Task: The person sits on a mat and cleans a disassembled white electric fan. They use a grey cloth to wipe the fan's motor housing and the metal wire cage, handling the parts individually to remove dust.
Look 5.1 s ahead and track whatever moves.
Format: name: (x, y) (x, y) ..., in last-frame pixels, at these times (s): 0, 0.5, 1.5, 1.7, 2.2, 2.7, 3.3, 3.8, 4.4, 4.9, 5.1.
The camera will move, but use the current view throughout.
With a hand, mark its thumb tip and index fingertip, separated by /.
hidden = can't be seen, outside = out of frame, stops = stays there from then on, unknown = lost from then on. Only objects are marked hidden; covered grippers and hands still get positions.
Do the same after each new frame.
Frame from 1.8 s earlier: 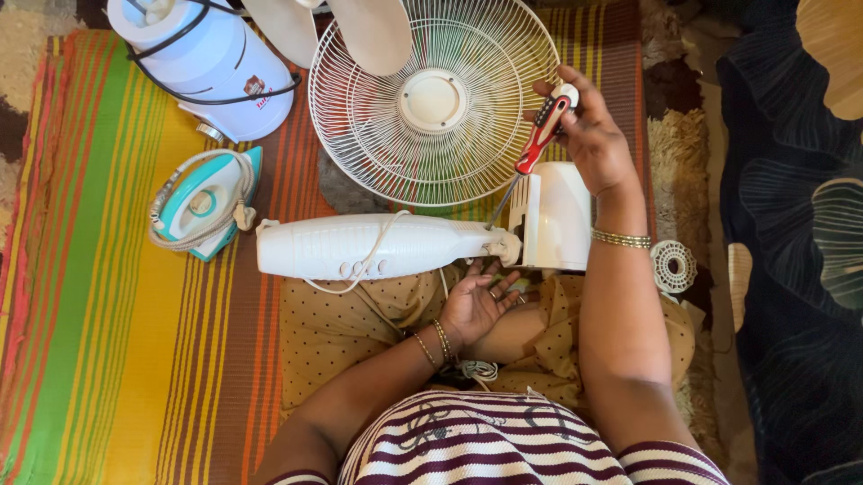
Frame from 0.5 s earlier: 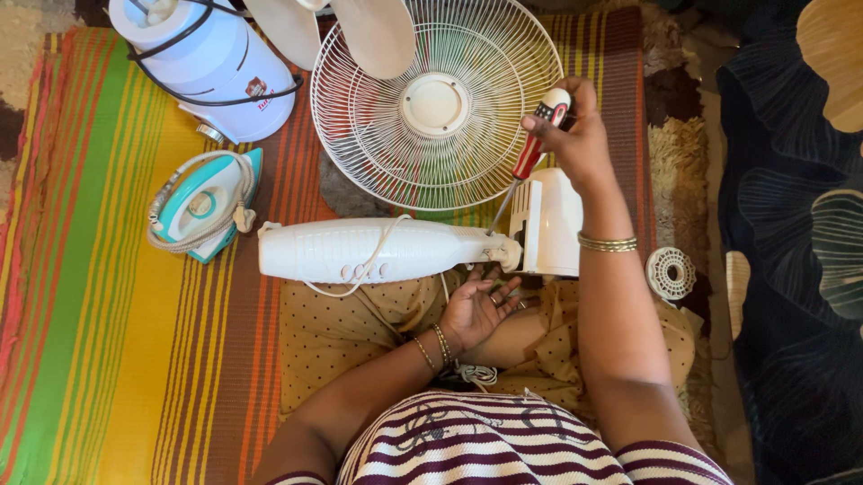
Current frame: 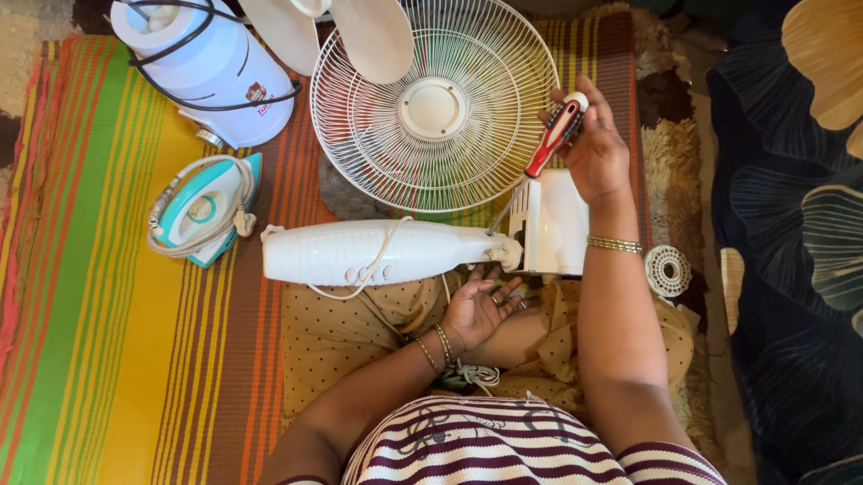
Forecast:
right hand: (592, 107)/(582, 79) (579, 97)/(595, 109) (555, 104)/(566, 88) (566, 120)/(571, 88) (550, 108)/(574, 102) (547, 113)/(571, 95) (544, 106)/(578, 94) (552, 112)/(572, 82) (572, 103)/(569, 88) (552, 107)/(583, 92) (582, 93)/(566, 80)

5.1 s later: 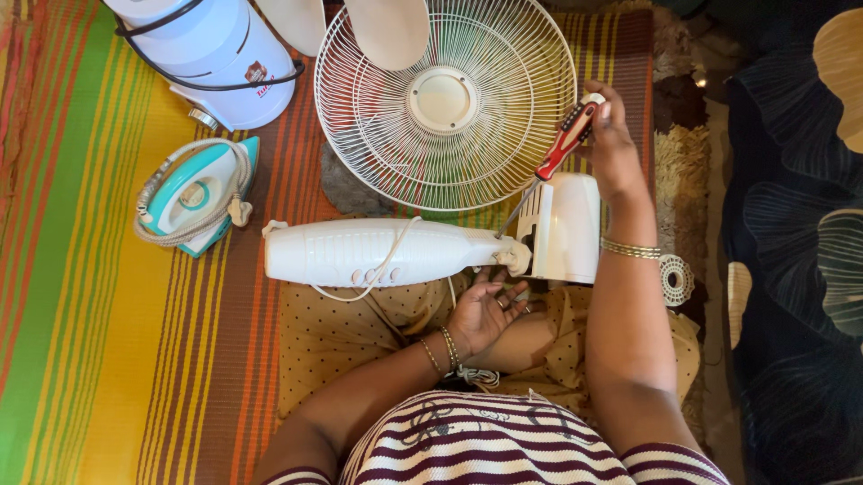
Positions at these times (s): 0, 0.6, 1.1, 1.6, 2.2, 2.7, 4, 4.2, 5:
red-handled screwdriver: (552, 162) (546, 161) (684, 183) (737, 212) (671, 221) (617, 252) (626, 242) stops
white fan body with motor housing: (445, 249) (445, 249) (445, 249) (445, 249) (445, 249) (445, 249) (456, 218) (468, 207) (723, 243)
left hand: (498, 286)/(499, 258) (497, 286)/(498, 259) (500, 273)/(500, 253) (487, 264)/(507, 262) (504, 273)/(505, 250) (485, 271)/(482, 252) (410, 231)/(375, 200) (436, 222)/(391, 174) (472, 243)/(438, 184)
right hand: (603, 97)/(587, 82) (559, 104)/(582, 88) (760, 140)/(774, 142) (817, 218)/(821, 218) (684, 212)/(710, 205) (616, 272)/(625, 251) (509, 243)/(518, 219) (510, 240)/(524, 213) (589, 224)/(619, 202)

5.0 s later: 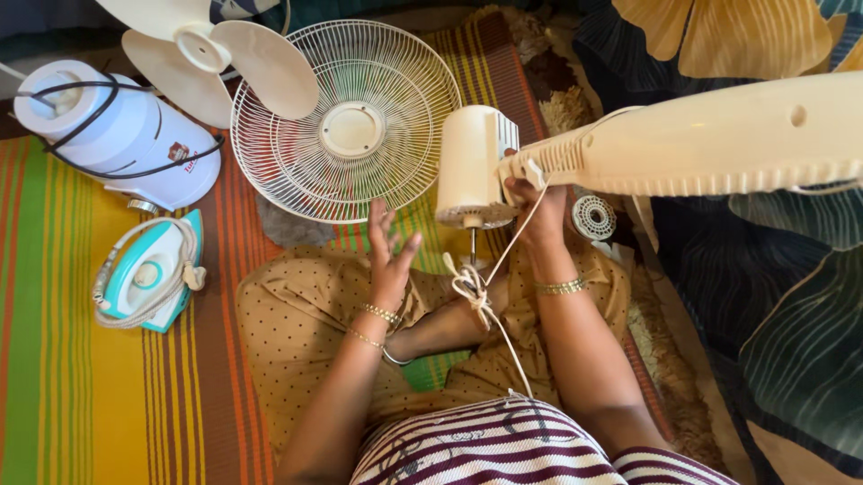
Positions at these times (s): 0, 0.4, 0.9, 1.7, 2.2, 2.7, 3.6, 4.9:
white fan body with motor housing: (607, 154) (569, 173) (539, 184) (527, 193) (539, 186) (514, 147) (487, 185) (489, 171)
grey cloth: (290, 225) (290, 225) (290, 225) (290, 225) (290, 225) (290, 225) (290, 225) (266, 252)
left hand: (418, 235)/(373, 197) (380, 255)/(380, 221) (398, 253)/(402, 239) (411, 232)/(447, 246) (413, 241)/(444, 248) (408, 249)/(450, 284) (397, 260)/(393, 249) (229, 213)/(220, 217)
right hand: (511, 183)/(528, 156) (495, 217)/(501, 191) (481, 235)/(476, 208) (487, 226)/(490, 197) (487, 218)/(494, 190) (474, 185)/(471, 173) (492, 180)/(484, 177) (501, 162)/(479, 164)

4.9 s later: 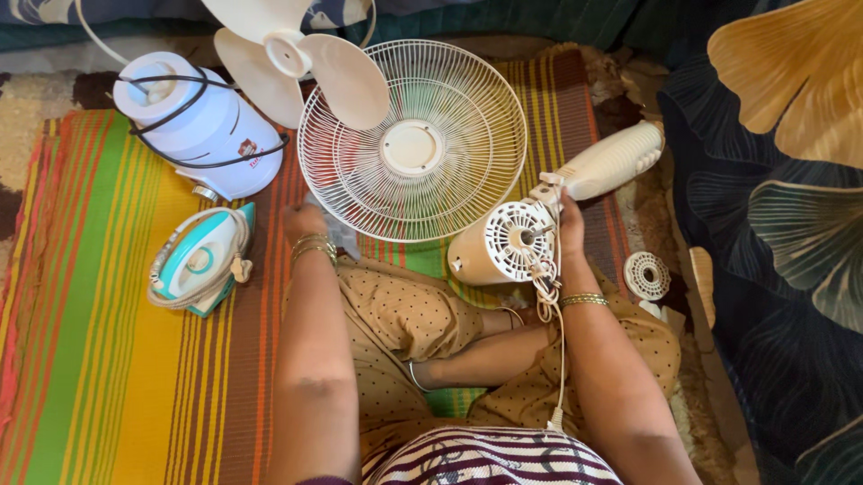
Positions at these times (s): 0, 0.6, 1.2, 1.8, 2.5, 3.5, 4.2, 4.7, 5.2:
white fan body with motor housing: (556, 195) (565, 186) (574, 188) (570, 197) (570, 205) (570, 189) (590, 207) (588, 232) (598, 224)
grey cloth: (337, 232) (425, 258) (481, 279) (474, 273) (475, 271) (473, 274) (488, 268) (491, 298) (555, 337)
left hand: (304, 193)/(294, 195) (448, 252)/(429, 230) (523, 237)/(494, 212) (514, 234)/(488, 210) (513, 236)/(487, 212) (512, 236)/(485, 212) (491, 239)/(482, 202) (509, 290)/(487, 245) (532, 325)/(533, 306)
right hand: (564, 191)/(542, 190) (570, 187)/(575, 183) (615, 306)/(625, 288) (570, 283)/(571, 277) (491, 338)/(507, 360) (593, 226)/(592, 210) (501, 350)/(521, 313) (556, 277)/(576, 263) (566, 340)/(583, 308)

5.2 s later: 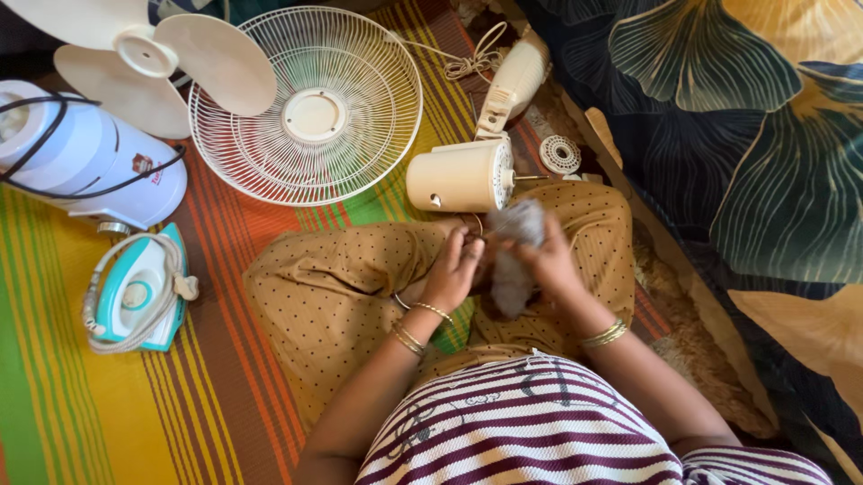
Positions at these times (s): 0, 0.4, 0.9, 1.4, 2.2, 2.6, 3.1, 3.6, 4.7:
white fan body with motor housing: (491, 127) (491, 127) (491, 127) (491, 127) (485, 111) (496, 113) (499, 127) (461, 149) (448, 103)
grey cloth: (514, 251) (513, 239) (519, 219) (657, 148) (521, 157) (531, 156) (519, 138) (475, 155) (437, 169)
left hand: (482, 247)/(478, 229) (515, 291)/(496, 276) (535, 284)/(524, 282) (444, 232)/(451, 235) (538, 211)/(530, 198) (540, 217)/(552, 206) (443, 212)/(441, 209) (418, 214)/(406, 202) (405, 184)/(394, 182)
right hand: (518, 247)/(523, 212) (512, 263)/(513, 222) (506, 211)/(534, 164) (653, 138)/(671, 112) (513, 136)/(527, 115) (512, 130)/(532, 104) (496, 108)/(513, 91) (450, 114)/(470, 96) (422, 159)/(435, 141)

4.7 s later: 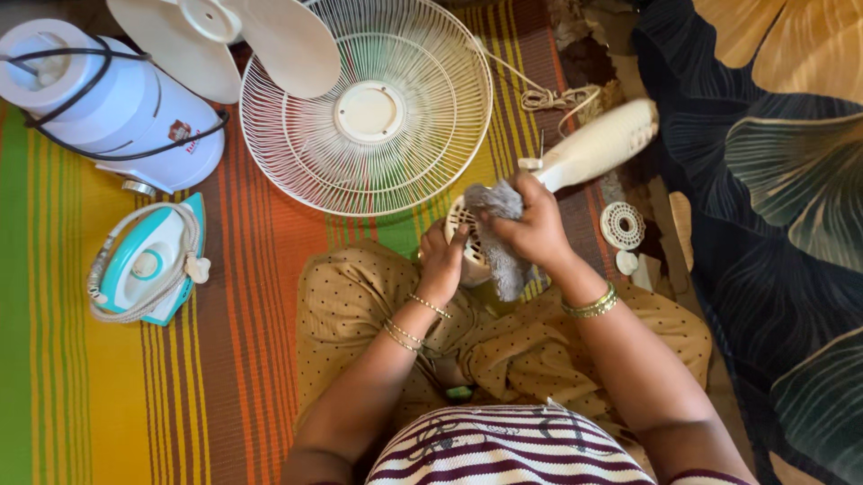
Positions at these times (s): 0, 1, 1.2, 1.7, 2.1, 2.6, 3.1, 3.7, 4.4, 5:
white fan body with motor housing: (539, 179) (516, 158) (505, 150) (498, 156) (499, 161) (499, 156) (500, 155) (503, 158) (498, 157) (496, 160)
grey cloth: (500, 229) (483, 214) (484, 209) (612, 157) (524, 223) (517, 196) (516, 181) (544, 159) (567, 232) (525, 210)
left hand: (462, 230)/(448, 219) (456, 231)/(445, 213) (462, 231)/(444, 214) (458, 222)/(435, 192) (453, 219)/(446, 192) (455, 217)/(454, 193) stops
right hand: (488, 214)/(507, 201) (475, 226)/(477, 189) (473, 219)/(479, 180) (598, 159)/(617, 129) (510, 218)/(517, 184) (512, 193)/(518, 162) (515, 189)/(520, 155) (533, 164)/(549, 132) (562, 226)/(554, 208) (539, 218)/(514, 197)

